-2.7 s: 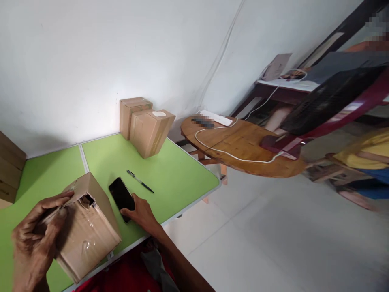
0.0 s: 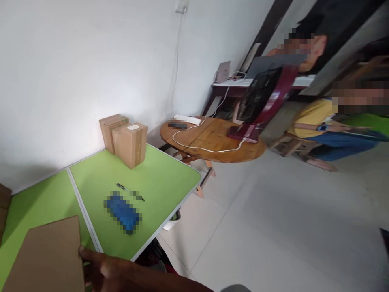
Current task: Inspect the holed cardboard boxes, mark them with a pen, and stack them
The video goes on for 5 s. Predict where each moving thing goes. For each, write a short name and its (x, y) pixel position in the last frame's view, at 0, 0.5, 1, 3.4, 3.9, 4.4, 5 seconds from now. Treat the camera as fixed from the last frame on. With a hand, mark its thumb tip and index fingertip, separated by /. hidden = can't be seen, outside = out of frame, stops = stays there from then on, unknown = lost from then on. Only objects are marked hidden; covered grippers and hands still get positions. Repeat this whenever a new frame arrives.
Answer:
taped cardboard box with corner hole: (49, 258) (147, 167) (155, 159) (149, 158) stops
flat printed cardboard box with round hole: hidden hidden hidden (91, 224) (84, 235) (104, 258) (85, 242)
right hand: (80, 258)/(71, 274) (154, 185)/(165, 158) (154, 178)/(163, 172) unknown

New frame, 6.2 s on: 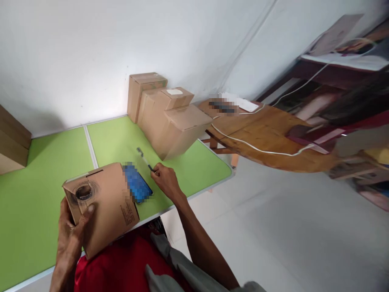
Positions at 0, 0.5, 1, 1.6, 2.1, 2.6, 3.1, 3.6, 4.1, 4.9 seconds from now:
flat printed cardboard box with round hole: (102, 208) (117, 209) (111, 207) (110, 207) (93, 203) (92, 204) (96, 204) (86, 204) (76, 204) (81, 205)
smartphone: (137, 183) (137, 183) (137, 183) (137, 183) (137, 183) (134, 181) (137, 199) (95, 220) (119, 199) (121, 183)
black and clear pen: (146, 161) (142, 191) (146, 187) (147, 170) (146, 162) (143, 169) stops
left hand: (92, 200)/(78, 191) (111, 202)/(94, 187) (103, 202)/(87, 190) (100, 203)/(84, 191) (84, 200)/(72, 194) (82, 201)/(72, 197) (83, 204)/(73, 197) unknown
right hand: (152, 170)/(154, 173) (112, 192)/(106, 187) (119, 190)/(118, 194) (124, 173)/(122, 176) (149, 172)/(149, 172) (130, 199)/(141, 184) (141, 207)/(138, 198) (100, 243)/(95, 214) (127, 200)/(113, 198) (123, 185)/(125, 183)

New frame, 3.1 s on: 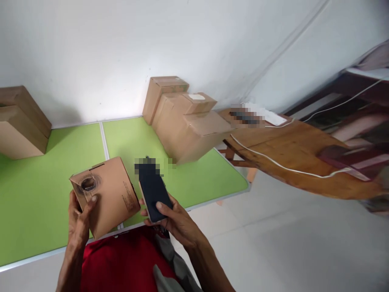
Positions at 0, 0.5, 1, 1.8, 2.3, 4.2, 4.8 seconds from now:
flat printed cardboard box with round hole: (106, 195) (98, 194) (88, 192) (92, 194) (207, 219) (208, 156) (208, 156)
taped cardboard box with torn corner: (19, 134) (19, 134) (19, 134) hidden hidden (8, 140) (34, 178)
smartphone: (154, 191) (113, 204) (133, 190) (131, 179) (133, 182) stops
right hand: (153, 202)/(148, 195) (115, 227)/(108, 202) (141, 193)/(126, 191) (133, 181)/(135, 180) (294, 205)/(221, 188) (43, 155)/(52, 147) (78, 191)/(81, 171)

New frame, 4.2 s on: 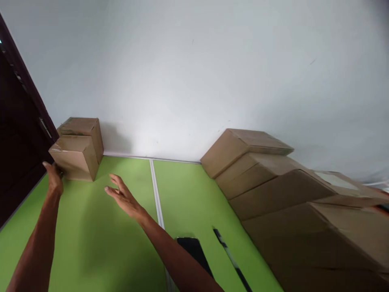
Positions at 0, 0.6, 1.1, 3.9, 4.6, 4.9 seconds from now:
taped cardboard box with torn corner: (75, 157) (119, 261) outside outside outside outside
black and clear pen: (232, 260) (232, 260) (232, 260) (232, 260) (244, 247) outside
left hand: (63, 156)/(61, 156) (81, 252)/(80, 239) outside/(80, 238) outside/(143, 222) (196, 291)/(149, 228) (199, 291)/(144, 224)
right hand: (102, 186)/(107, 173) (135, 259)/(136, 219) (207, 291)/(164, 251) outside/(206, 225) (240, 260)/(242, 267) outside

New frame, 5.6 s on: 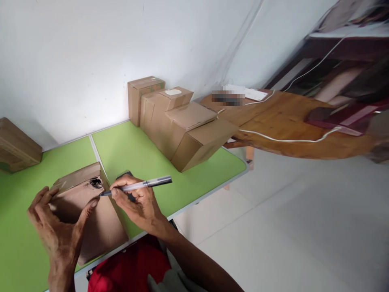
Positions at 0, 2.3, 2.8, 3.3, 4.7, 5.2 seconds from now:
taped cardboard box with torn corner: (90, 213) hidden hidden (81, 233) hidden hidden
smartphone: (129, 185) (129, 185) (132, 188) (142, 211) (118, 180) (124, 174)
black and clear pen: (136, 186) (145, 167) stops
right hand: (109, 191)/(108, 196) (130, 201)/(138, 188) (130, 210)/(138, 193) (148, 227)/(134, 201) (111, 186)/(117, 184) (130, 203)/(124, 179)

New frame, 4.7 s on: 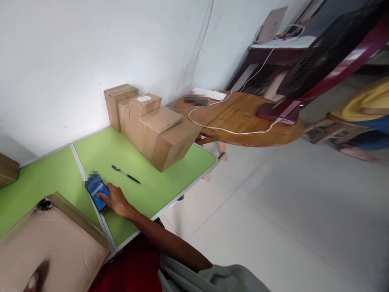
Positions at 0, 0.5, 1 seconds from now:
right hand: (96, 197)/(102, 195) (116, 212)/(108, 189) unknown

